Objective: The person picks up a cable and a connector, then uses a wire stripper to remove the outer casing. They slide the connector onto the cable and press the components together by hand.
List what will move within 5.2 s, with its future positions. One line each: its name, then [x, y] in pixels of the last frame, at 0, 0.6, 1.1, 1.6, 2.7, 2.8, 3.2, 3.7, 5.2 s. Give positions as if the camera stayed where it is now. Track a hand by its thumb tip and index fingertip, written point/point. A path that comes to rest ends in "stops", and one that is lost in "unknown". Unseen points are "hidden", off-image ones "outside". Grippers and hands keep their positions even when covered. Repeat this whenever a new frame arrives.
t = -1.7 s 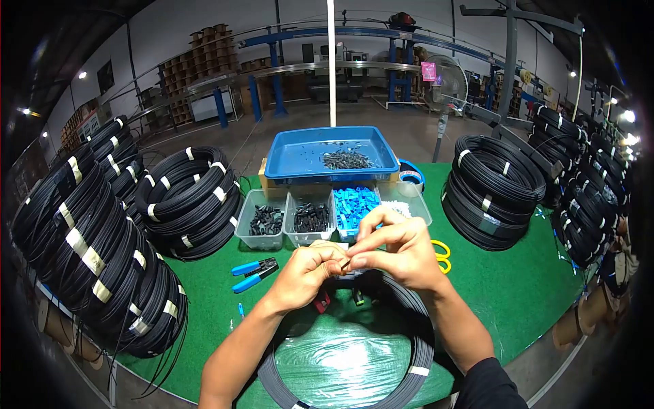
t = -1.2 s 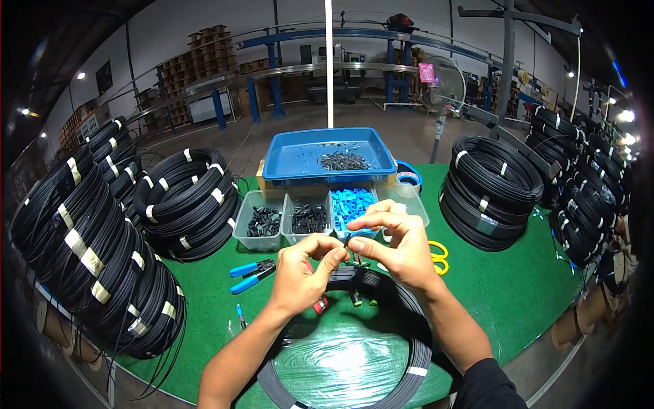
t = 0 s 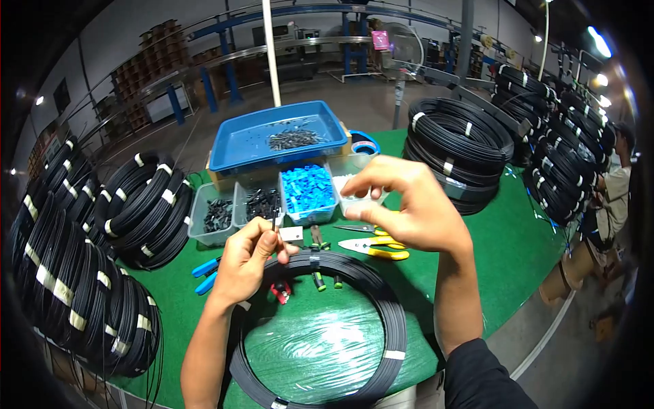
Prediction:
yellow-handled wire stripper: [374, 247] [366, 247] [368, 243] [325, 187] [328, 187] [327, 189] [327, 189] [327, 194] [318, 200]
coiled black cable: [317, 262] [321, 249] [312, 249] [297, 266] [297, 262] stops
left hand: [274, 229]/[279, 245] [320, 205]/[315, 218] [299, 201]/[309, 224] [261, 229]/[277, 225] [266, 236]/[267, 236] [267, 236]/[269, 238] [266, 236]/[268, 235] [275, 241]/[274, 246] [275, 239]/[277, 243]
right hand: [353, 215]/[353, 195] [382, 261]/[377, 243] [383, 261]/[385, 242] [339, 210]/[345, 203] [314, 197]/[317, 191] [313, 200]/[316, 196] [325, 181]/[322, 187] [337, 185]/[325, 184] [324, 197]/[316, 193]

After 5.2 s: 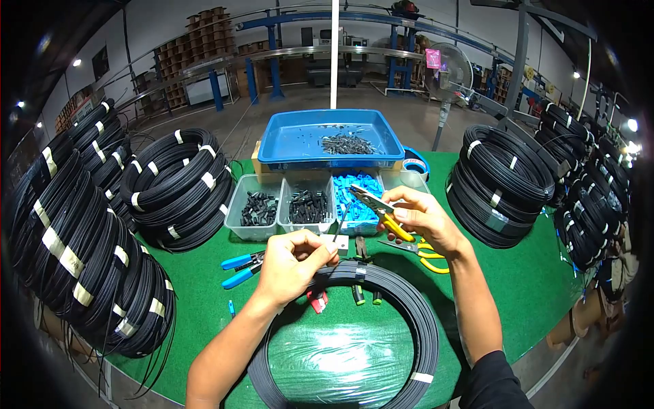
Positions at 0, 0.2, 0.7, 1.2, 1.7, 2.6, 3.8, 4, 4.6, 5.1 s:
yellow-handled wire stripper: [384, 214] [384, 213] [383, 214] [384, 212] [386, 210] [388, 213] [424, 161] [391, 144] [383, 140] [390, 210]
left hand: [333, 247]/[332, 251] [333, 247]/[333, 250] [333, 246]/[333, 250] [333, 246]/[333, 250] [334, 246]/[333, 249] [337, 244]/[338, 243] [331, 217]/[336, 218] [335, 184]/[338, 187] [331, 196]/[335, 200] [326, 241]/[329, 246]
right hand: [394, 212]/[381, 206] [392, 213]/[382, 208] [391, 215]/[380, 210] [390, 214]/[381, 207] [385, 220]/[380, 208] [390, 228]/[383, 209] [424, 170]/[427, 167] [393, 150]/[394, 151] [386, 133]/[391, 134] [408, 206]/[383, 195]

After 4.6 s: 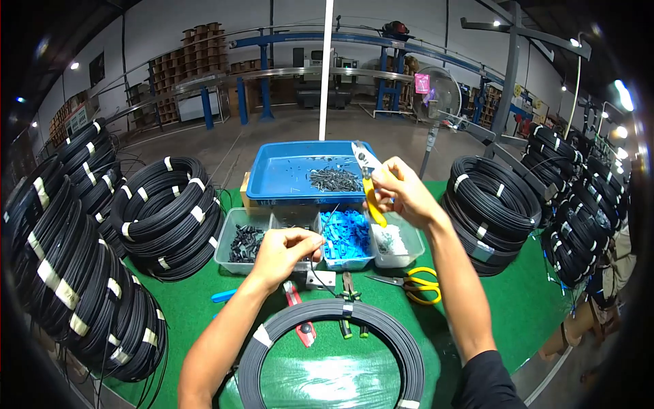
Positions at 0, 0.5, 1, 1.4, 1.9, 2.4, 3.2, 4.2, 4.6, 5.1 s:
yellow-handled wire stripper: [371, 182] [377, 261] [364, 264] [360, 266] [359, 267] [361, 268] [362, 267] [376, 267] [437, 224] [385, 187]
left hand: [319, 240]/[322, 242] [314, 286]/[317, 289] [317, 283]/[318, 285] [315, 282]/[319, 284] [316, 280]/[319, 282] [317, 278]/[319, 283] [317, 280]/[319, 282] [327, 289]/[327, 290] [325, 296]/[326, 295] [325, 230]/[328, 233]
right hand: [374, 175]/[378, 175] [393, 256]/[370, 241] [380, 263]/[358, 249] [375, 265]/[354, 251] [371, 268]/[352, 253] [369, 267]/[353, 254] [367, 267]/[354, 256] [377, 276]/[364, 256] [428, 238]/[427, 219] [381, 195]/[384, 192]

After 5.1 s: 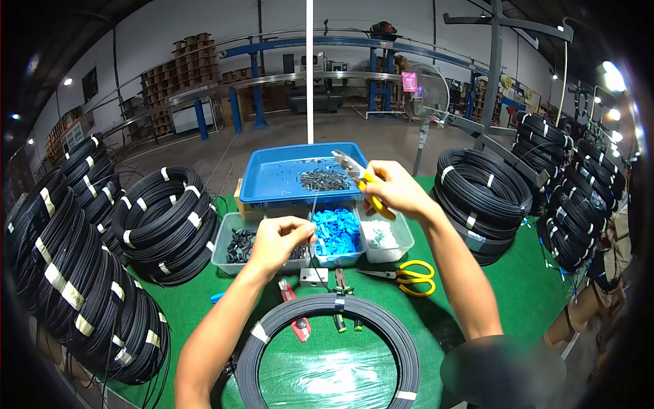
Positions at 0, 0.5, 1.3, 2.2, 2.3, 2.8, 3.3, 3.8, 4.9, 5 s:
yellow-handled wire stripper: [365, 182] [347, 174] [383, 268] [385, 312] stops
coiled black cable: [330, 305] [328, 301] [332, 311] [322, 311] [319, 313] [322, 310] stops
left hand: [312, 226]/[315, 229] [313, 218]/[317, 222] [298, 270]/[301, 270] [295, 267]/[293, 262] [295, 271]/[293, 266] [310, 287]/[300, 269] [296, 291]/[289, 259] [277, 287]/[267, 258] [293, 294]/[289, 267] [290, 293]/[284, 267]
right hand: [363, 190]/[366, 188] [354, 180]/[357, 180] [378, 257]/[376, 255] [361, 283]/[361, 268] [325, 281]/[319, 265] [339, 279]/[331, 276] [348, 280]/[344, 281] [350, 281]/[345, 282] [343, 293]/[337, 287] [343, 293]/[336, 288]

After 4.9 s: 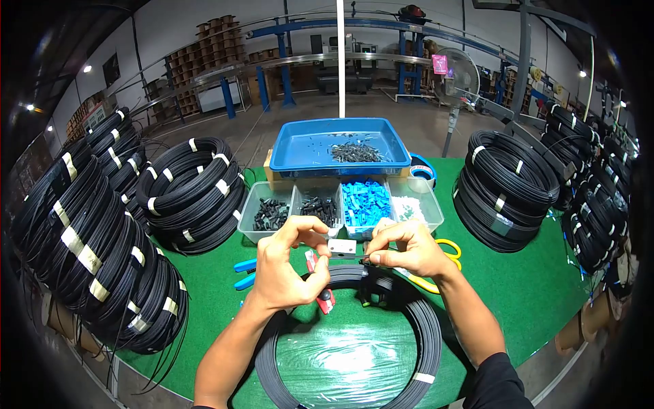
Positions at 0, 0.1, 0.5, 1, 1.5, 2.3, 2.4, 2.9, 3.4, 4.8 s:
coiled black cable: [349, 276] [350, 276] [350, 276] [349, 276] [347, 276] [349, 276] [347, 276] [348, 277] [356, 280] [331, 282]
left hand: [323, 258]/[321, 229] [319, 257]/[316, 229] [308, 253]/[303, 217] [299, 244]/[291, 218] [312, 252]/[306, 223] [299, 246]/[287, 209] [316, 258]/[303, 212] [327, 262]/[304, 205] [348, 267]/[324, 214] [313, 236]/[304, 226]
right hand: [373, 262]/[367, 256] [373, 262]/[366, 256] [374, 261]/[367, 255] [376, 261]/[367, 253] [373, 266]/[364, 256] [375, 264]/[367, 254] [373, 265]/[365, 255] [368, 256]/[361, 252] [357, 268]/[347, 260] [338, 239]/[335, 237]

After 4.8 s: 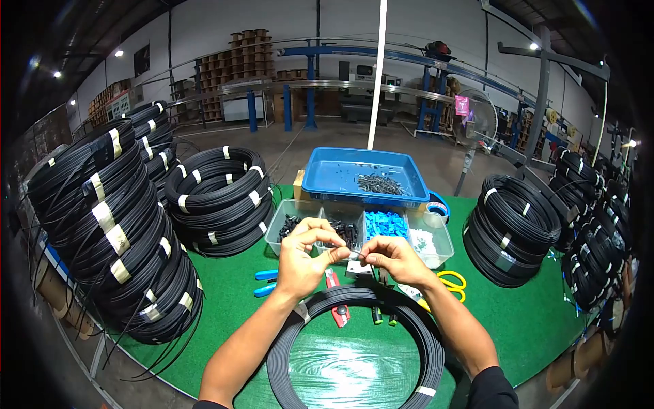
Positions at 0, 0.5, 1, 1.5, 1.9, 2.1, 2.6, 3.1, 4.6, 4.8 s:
coiled black cable: [356, 296] [370, 294] [375, 290] stops
left hand: [348, 253]/[342, 243] [373, 282]/[368, 251] [351, 274]/[355, 253] [358, 277]/[363, 271] [345, 268]/[346, 260] [360, 276]/[363, 264] [336, 256]/[336, 253] [362, 273]/[364, 249] [367, 282]/[369, 274] [358, 276]/[359, 268]
right hand: [364, 259]/[361, 257] [389, 266]/[386, 262] [392, 275]/[388, 266] [388, 280]/[385, 272] [393, 272]/[390, 263] [390, 276]/[387, 266] [394, 264]/[394, 255] [393, 264]/[394, 260] [394, 280]/[394, 278] [397, 275]/[399, 275]

